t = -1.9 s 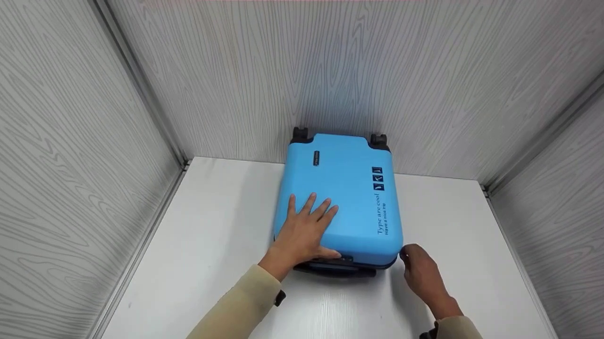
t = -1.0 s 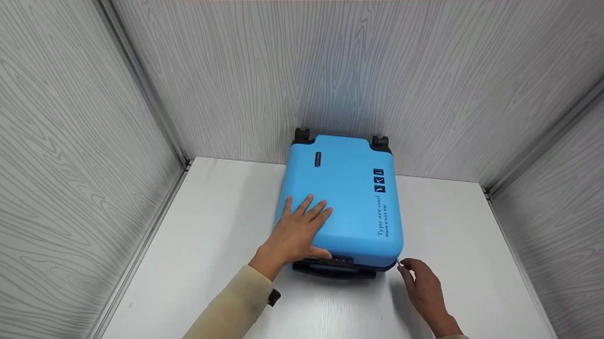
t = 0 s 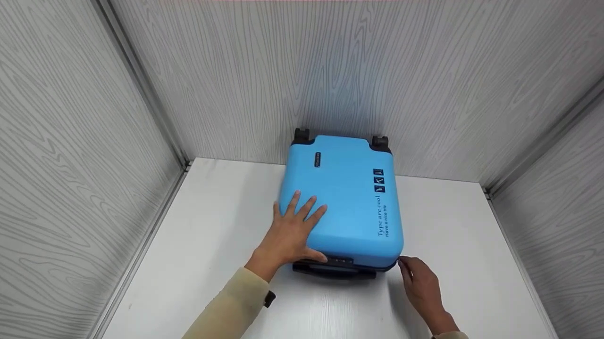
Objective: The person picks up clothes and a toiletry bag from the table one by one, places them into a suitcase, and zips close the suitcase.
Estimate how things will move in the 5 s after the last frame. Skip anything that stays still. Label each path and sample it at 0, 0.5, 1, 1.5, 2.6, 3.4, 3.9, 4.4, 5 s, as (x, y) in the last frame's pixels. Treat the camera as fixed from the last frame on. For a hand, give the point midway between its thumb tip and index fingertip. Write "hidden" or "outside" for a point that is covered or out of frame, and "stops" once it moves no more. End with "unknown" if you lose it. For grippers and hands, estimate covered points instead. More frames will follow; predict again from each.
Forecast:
right hand: (396, 256) (394, 261) (391, 267) (389, 270) (383, 275) (369, 273) (363, 274) stops

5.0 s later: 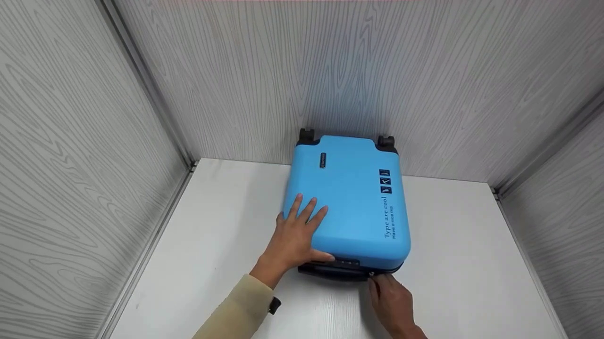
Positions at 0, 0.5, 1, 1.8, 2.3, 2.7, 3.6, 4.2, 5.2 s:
left hand: (326, 228) (326, 227) (326, 228) (327, 227) (327, 225) (327, 223) (324, 220) (310, 207) (316, 226)
right hand: (368, 277) (365, 277) (361, 277) (339, 272) (320, 269) (311, 272) (310, 272) (363, 242) (403, 221)

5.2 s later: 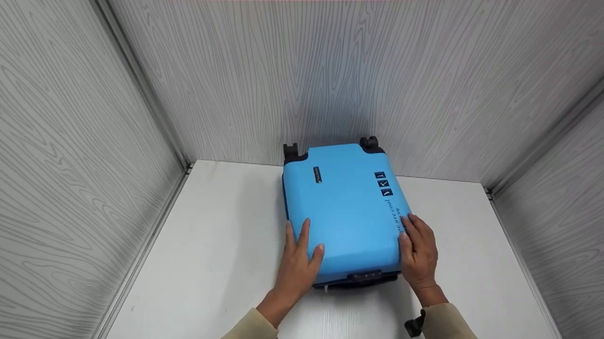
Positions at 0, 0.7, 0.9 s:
left hand: (312, 226) (308, 188) (306, 183)
right hand: (398, 220) (413, 227) (412, 227)

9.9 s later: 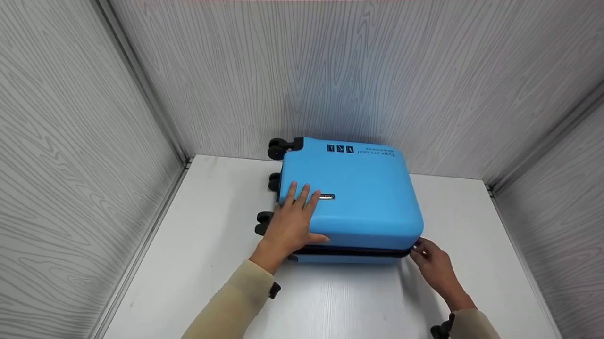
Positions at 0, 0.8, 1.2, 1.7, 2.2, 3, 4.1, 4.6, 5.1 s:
right hand: (409, 248) (408, 245) (408, 248) (405, 249) (404, 250) (395, 254) (385, 255) (380, 256) (376, 256)

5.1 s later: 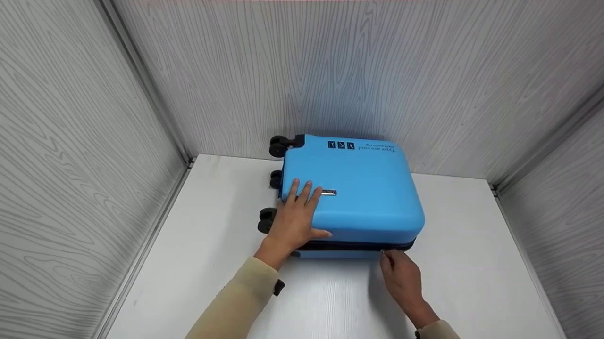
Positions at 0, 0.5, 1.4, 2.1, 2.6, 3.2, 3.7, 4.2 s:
right hand: (378, 252) (376, 253) (365, 252) (349, 250) (350, 250) (349, 249) stops

